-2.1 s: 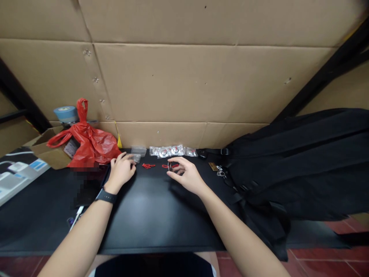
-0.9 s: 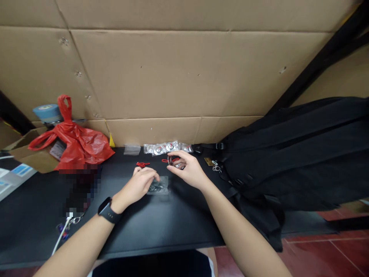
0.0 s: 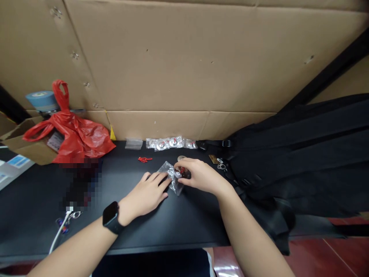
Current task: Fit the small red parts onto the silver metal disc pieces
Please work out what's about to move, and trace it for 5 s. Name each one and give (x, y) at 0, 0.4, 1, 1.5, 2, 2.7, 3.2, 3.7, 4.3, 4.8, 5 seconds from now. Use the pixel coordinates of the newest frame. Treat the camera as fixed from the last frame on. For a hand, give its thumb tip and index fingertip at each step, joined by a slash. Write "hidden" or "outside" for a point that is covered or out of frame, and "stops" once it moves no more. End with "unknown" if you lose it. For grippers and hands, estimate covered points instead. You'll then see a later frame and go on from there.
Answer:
clear plastic bag: (171, 176) (169, 173) (167, 171) (166, 172) (167, 173) (164, 171) (162, 167) (161, 171) stops
pair of silver discs with red parts: (181, 171) (185, 180) (180, 176) (172, 172) (167, 167) (163, 165) (162, 167) (161, 172) stops
left hand: (168, 194)/(175, 181) (167, 198)/(177, 187) (168, 198)/(176, 187) (167, 198)/(177, 189) (162, 192)/(165, 191) (161, 188)/(162, 174) (156, 170)/(157, 172) (157, 169)/(151, 175) (153, 170)/(156, 162) stops
right hand: (181, 180)/(175, 170) (187, 189)/(182, 175) (181, 185)/(178, 174) (177, 174)/(171, 167) (172, 175)/(170, 169) (179, 173)/(170, 172) (171, 171)/(171, 171) (169, 169)/(170, 170) (166, 171)/(164, 164) (167, 171)/(166, 160) (167, 170)/(164, 156)

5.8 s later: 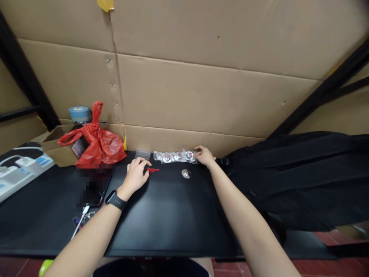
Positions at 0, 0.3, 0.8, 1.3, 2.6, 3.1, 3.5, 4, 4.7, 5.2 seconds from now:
silver metal disc: (186, 173) (186, 173) (186, 172) (180, 167) (168, 172) (169, 176) (169, 183) stops
silver metal disc: hidden hidden hidden (190, 171) (190, 171) (190, 171) (190, 171) (187, 172) (179, 168) (172, 171)
small red part: hidden hidden (155, 170) (159, 168) (163, 173) (170, 177) (169, 183) (164, 184) stops
small red part: hidden hidden hidden hidden hidden hidden hidden (151, 175) (159, 173) (166, 173)
left hand: (147, 171)/(151, 167) (148, 174)/(151, 172) (152, 171)/(153, 171) (158, 169)/(157, 170) (164, 174)/(165, 174) (165, 174)/(166, 170) (161, 177)/(163, 171) (150, 174)/(151, 175) (158, 172)/(157, 174) (166, 174)/(160, 172)
right hand: (194, 155)/(195, 150) (192, 158)/(192, 155) (186, 176)/(185, 171) (181, 173)/(181, 165) (167, 181)/(169, 171) (172, 177)/(171, 179) (171, 182)/(171, 183) (188, 176)/(185, 173) (178, 175)/(181, 164) (171, 180)/(175, 168)

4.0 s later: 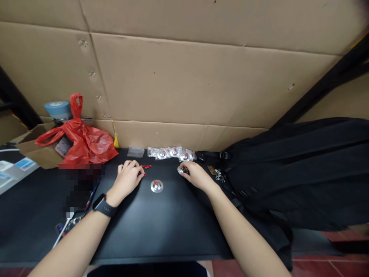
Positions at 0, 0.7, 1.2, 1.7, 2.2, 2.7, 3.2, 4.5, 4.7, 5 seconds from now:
silver metal disc: (157, 186) (157, 186) (157, 186) (157, 186) (157, 186) (157, 186) (157, 186) (157, 174) stops
silver metal disc: (182, 169) (171, 167) (162, 171) (160, 175) (155, 174) (157, 175) (156, 180) (155, 174) stops
small red part: (157, 184) (157, 184) (157, 184) hidden hidden hidden hidden (161, 172) (162, 173) (163, 175)
small red part: (143, 174) (151, 172) (157, 173) (158, 176) (154, 175) (157, 175) (161, 180) (152, 171) (153, 173) (154, 176)
left hand: (142, 173)/(143, 174) (150, 171)/(149, 174) (156, 174)/(150, 172) (157, 175)/(155, 173) (155, 176)/(152, 172) (155, 174)/(155, 173) (160, 181)/(161, 179) (155, 172)/(156, 173) stops
right hand: (183, 174)/(180, 170) (172, 174)/(174, 162) (163, 180)/(167, 167) (160, 185)/(164, 172) (158, 183)/(161, 175) (161, 178)/(160, 180) (162, 179)/(161, 181) (161, 173)/(160, 174) (160, 173)/(160, 172) (157, 182)/(158, 172)

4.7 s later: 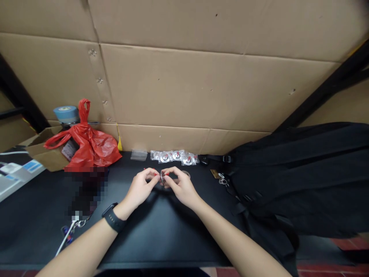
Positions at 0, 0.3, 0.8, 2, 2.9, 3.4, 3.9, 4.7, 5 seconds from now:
silver metal disc: (163, 178) (162, 179) (170, 174) (182, 173) (173, 184) (167, 174) (168, 172) (166, 177) (166, 179)
silver metal disc: (161, 178) (161, 179) (170, 174) (181, 173) (172, 184) (166, 174) (168, 172) (166, 178) (166, 179)
small red part: (166, 176) (168, 178) (175, 177) (186, 175) hidden hidden hidden hidden hidden
small red part: (157, 176) (158, 179) (165, 176) hidden hidden hidden hidden hidden hidden
clear plastic bag: hidden hidden (139, 156) (170, 183) (165, 177) (167, 180) (169, 180) (166, 177) (166, 179)
left hand: (160, 177)/(160, 177) (161, 177)/(160, 178) (146, 168)/(145, 161) (171, 197)/(169, 195) (169, 214)/(177, 195) (170, 214)/(177, 194) (164, 200)/(167, 189) (158, 178)/(159, 173) (162, 181)/(163, 176)
right hand: (164, 176)/(164, 175) (161, 185)/(162, 175) (167, 179)/(171, 173) (179, 181)/(180, 174) (177, 189)/(172, 184) (172, 176)/(170, 173) (178, 182)/(172, 182) (172, 178)/(172, 177) (172, 184)/(164, 176)

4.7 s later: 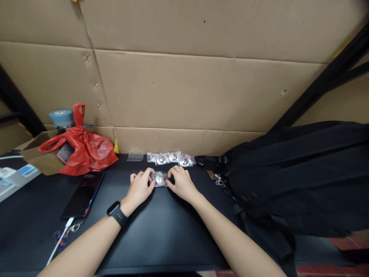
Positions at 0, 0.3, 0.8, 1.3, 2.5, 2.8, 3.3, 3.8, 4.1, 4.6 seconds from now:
silver metal disc: (160, 179) (161, 181) (162, 176) (170, 165) stops
silver metal disc: (160, 180) (161, 181) (162, 176) (170, 165) stops
clear plastic bag: (161, 179) (161, 181) (162, 176) (169, 166) stops
silver metal disc: hidden hidden hidden (180, 176) (162, 182) (161, 182) (160, 182) (163, 187) (159, 192) (159, 192)
silver metal disc: hidden hidden hidden hidden (177, 183) (177, 183) (178, 183) (179, 183) (179, 183) (184, 191)
small red part: hidden hidden hidden (148, 173) (158, 181) (159, 182) (156, 182) (167, 185) (161, 191) (161, 191)
left hand: (154, 181)/(155, 175) (158, 184)/(159, 178) (152, 178)/(151, 179) (148, 175)/(148, 175) (161, 183)/(163, 184) (160, 183)/(162, 184) (156, 180)/(158, 181) (146, 178)/(152, 173) (141, 176)/(145, 175) (145, 174)/(146, 176)
right hand: (168, 180)/(168, 179) (168, 186)/(160, 178) (169, 177)/(167, 168) (179, 180)/(178, 172) (165, 191)/(160, 175) (164, 190)/(162, 176) (162, 180)/(163, 176) (168, 183)/(162, 183) (174, 189)/(169, 179) (181, 189)/(178, 182)

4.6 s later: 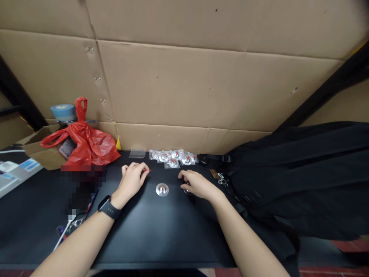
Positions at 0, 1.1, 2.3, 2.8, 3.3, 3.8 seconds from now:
silver metal disc: (187, 189) (178, 187) (162, 178) (162, 180) (162, 183) (152, 168)
small red part: (148, 171) (156, 176) (161, 177) (166, 182) (164, 183) (149, 166)
left hand: (147, 171)/(148, 173) (156, 176)/(157, 177) (158, 179)/(161, 179) (162, 185)/(163, 176) (163, 186)/(167, 180) (150, 170)/(151, 171)
right hand: (184, 187)/(180, 180) (185, 192)/(175, 185) (165, 182)/(164, 182) (167, 182)/(167, 184) (166, 183)/(165, 184) (163, 192)/(160, 180)

